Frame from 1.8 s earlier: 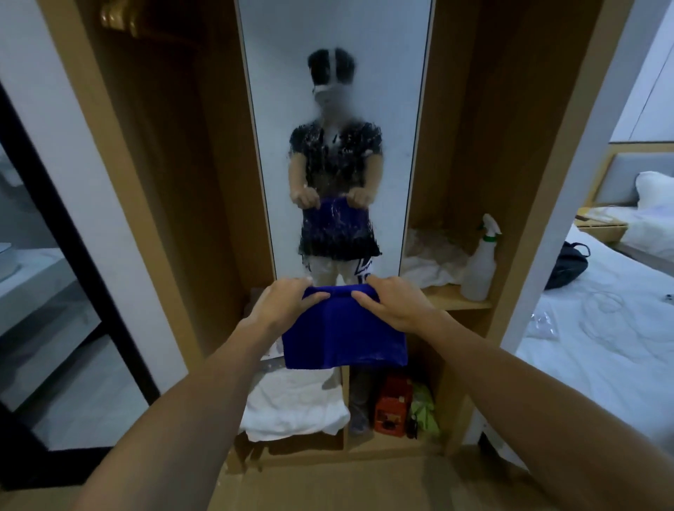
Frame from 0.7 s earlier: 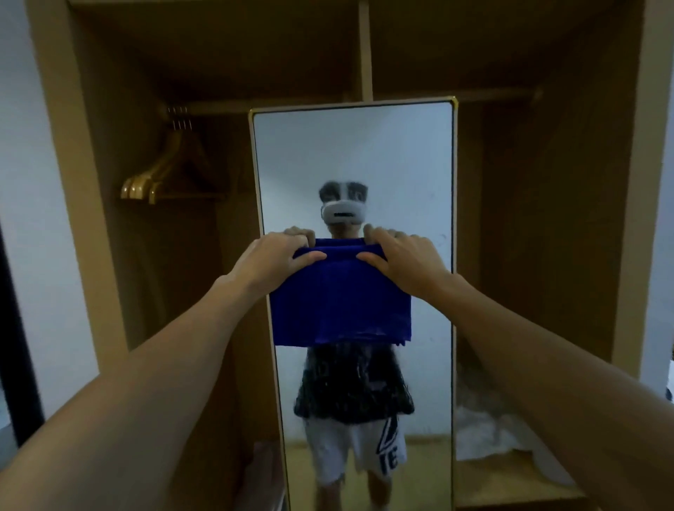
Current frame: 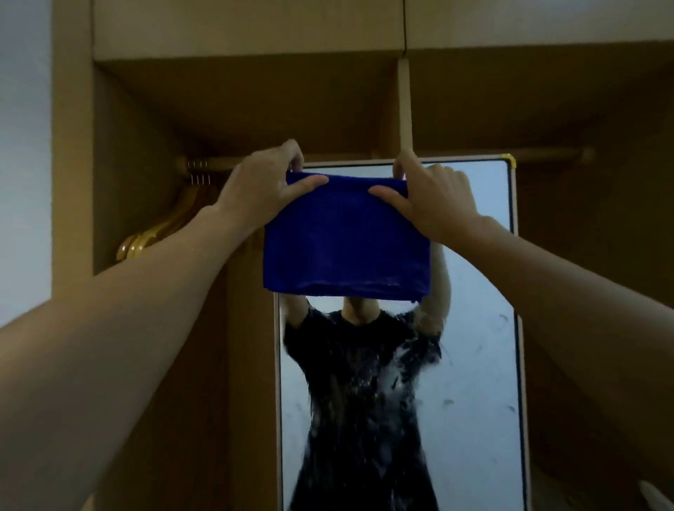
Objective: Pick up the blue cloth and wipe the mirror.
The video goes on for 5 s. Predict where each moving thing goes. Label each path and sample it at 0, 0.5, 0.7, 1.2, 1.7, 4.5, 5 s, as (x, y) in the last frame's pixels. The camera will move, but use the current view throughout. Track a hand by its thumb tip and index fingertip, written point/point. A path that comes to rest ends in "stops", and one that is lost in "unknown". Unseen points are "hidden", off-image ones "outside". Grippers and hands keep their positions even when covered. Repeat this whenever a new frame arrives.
blue cloth: (347, 238) (343, 220) (344, 221) (334, 227) (338, 223) (341, 215) (376, 215)
left hand: (324, 175)/(300, 171) (321, 163)/(293, 165) (321, 162)/(288, 169) (319, 160)/(288, 165) (314, 163)/(291, 177) unknown
right hand: (374, 184)/(397, 173) (364, 166)/(397, 154) (368, 162)/(391, 152) (331, 172)/(338, 167) (304, 213)/(307, 184) (297, 209)/(301, 169) (340, 205)/(345, 166)

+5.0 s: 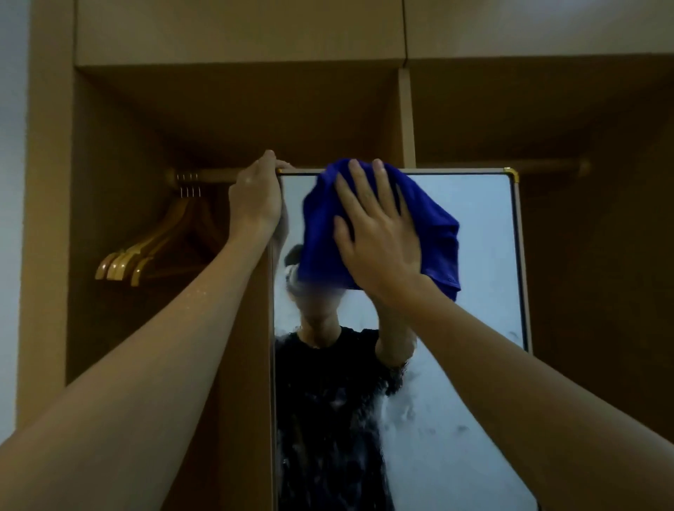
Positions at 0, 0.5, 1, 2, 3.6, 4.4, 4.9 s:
blue cloth: (379, 228) (488, 227) (488, 263) (325, 269) (484, 302) (325, 310) (467, 299)
right hand: (340, 217)/(345, 176) (454, 225)/(475, 186) (460, 250)/(475, 220) (284, 257)/(291, 214) (443, 292)/(469, 255) (282, 312)/(292, 262) (435, 284)/(444, 247)

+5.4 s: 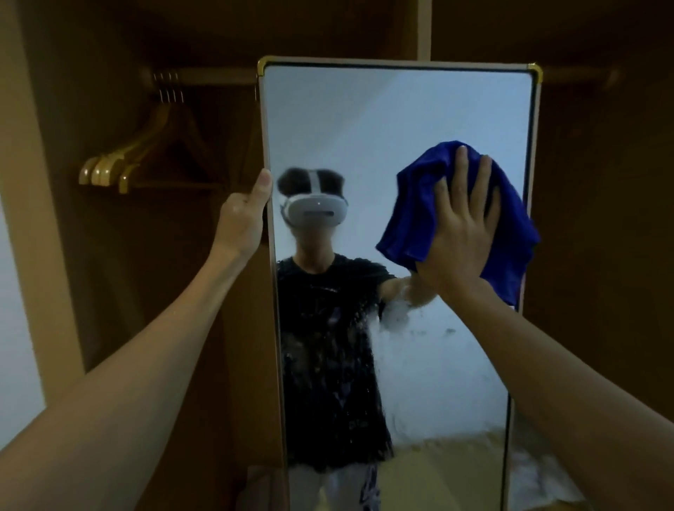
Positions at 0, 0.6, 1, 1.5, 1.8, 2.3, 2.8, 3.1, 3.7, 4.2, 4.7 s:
blue cloth: (459, 218) (325, 227) (333, 271) (419, 266) (512, 255) (365, 274) (408, 273) (494, 265) (483, 314) (387, 334) (333, 345)
left hand: (268, 172)/(259, 222) (261, 195)/(268, 229) (266, 248)/(272, 278) (274, 236)/(263, 281) (274, 233)/(257, 283) (272, 236)/(281, 274) (273, 237)/(280, 278) (272, 237)/(279, 281) (274, 296)/(291, 315) (276, 296)/(287, 317) (273, 294)/(282, 326)
right hand: (414, 219)/(444, 171) (282, 227)/(292, 174) (286, 269)/(293, 220) (383, 253)/(388, 215) (472, 242)/(495, 214) (321, 263)/(332, 222) (375, 258)/(384, 220) (450, 250)/(479, 219) (442, 295)/(476, 265) (348, 315)/(369, 291) (294, 337)/(303, 296)

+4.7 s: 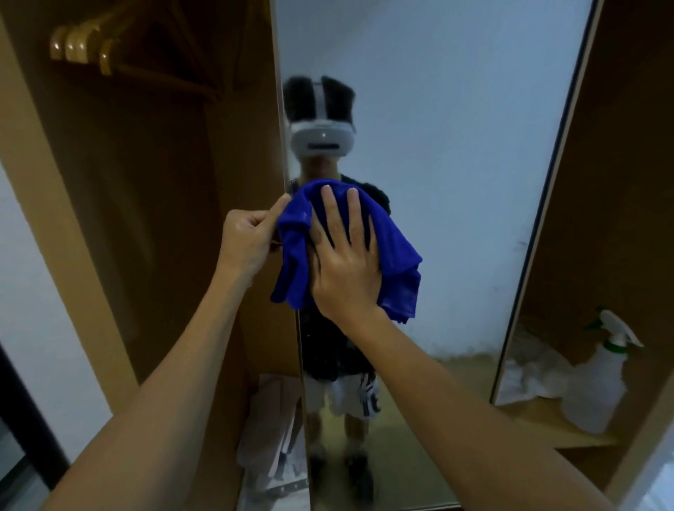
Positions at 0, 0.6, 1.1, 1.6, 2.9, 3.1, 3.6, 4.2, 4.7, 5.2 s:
blue cloth: (347, 251) (522, 220) (497, 265) (458, 260) (488, 263) (473, 267) (345, 273) (342, 321) (415, 313) (473, 312)
left hand: (284, 196)/(295, 230) (286, 201)/(303, 239) (287, 203)/(282, 241) (291, 230)/(305, 248) (292, 252)/(303, 260) (290, 254)/(299, 260) (287, 258)/(300, 268) (290, 305)/(297, 296) (293, 299)/(293, 290) (290, 301)/(292, 293)
right hand: (307, 243)/(315, 200) (477, 204)/(507, 177) (462, 250)/(491, 230) (424, 241)/(448, 220) (454, 245)/(475, 224) (450, 244)/(473, 220) (302, 261)/(310, 224) (299, 318)/(309, 281) (392, 310)/(390, 278) (447, 289)/(470, 273)

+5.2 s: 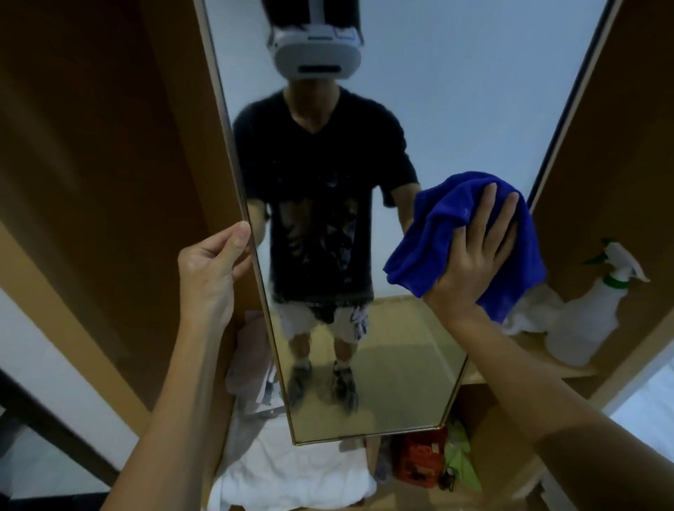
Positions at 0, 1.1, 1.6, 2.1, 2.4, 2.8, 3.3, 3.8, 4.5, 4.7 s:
blue cloth: (468, 243) (473, 259) (466, 289) (449, 300) (330, 305) (309, 309) (438, 312) (413, 314) (313, 322) (313, 337)
left hand: (243, 230)/(248, 221) (247, 230)/(249, 221) (258, 291)/(265, 282) (263, 293)/(270, 285) (260, 293)/(271, 287) (261, 295)/(273, 292) (263, 291)/(274, 287) (258, 292)/(271, 287) (256, 306)/(271, 299) (262, 327)/(273, 318)
right hand: (439, 217)/(468, 196) (430, 247)/(465, 212) (427, 280)/(467, 250) (415, 281)/(454, 259) (293, 297)/(303, 263) (273, 301)/(280, 271) (406, 305)/(431, 276) (381, 298)/(404, 275) (271, 319)/(282, 288) (278, 333)/(284, 307)

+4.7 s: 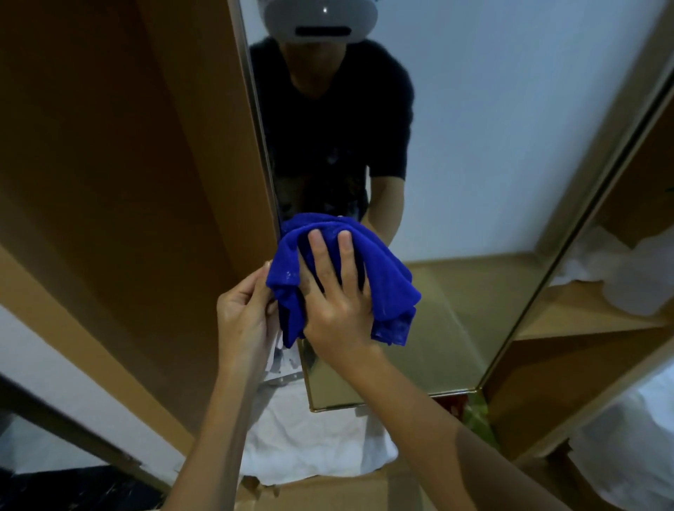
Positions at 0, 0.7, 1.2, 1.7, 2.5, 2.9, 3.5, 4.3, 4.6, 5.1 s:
blue cloth: (342, 279) (518, 279) (379, 287) (345, 296) (343, 316) (376, 320) (469, 318) (446, 325) (485, 317) (472, 346)
left hand: (273, 268)/(286, 257) (286, 270)/(277, 258) (284, 276)/(280, 260) (283, 275)/(281, 259) (278, 300)/(292, 281) (298, 297)/(297, 285) (288, 307)/(295, 299) (293, 309)/(300, 302) (291, 315)/(299, 305) (297, 357)/(305, 344)
right hand: (294, 276)/(302, 239) (481, 270)/(517, 241) (332, 282)/(353, 245) (295, 293)/(306, 259) (305, 314)/(308, 287) (348, 316)/(339, 295) (448, 308)/(478, 290) (422, 316)/(432, 294) (456, 312)/(476, 287) (452, 326)/(485, 316)

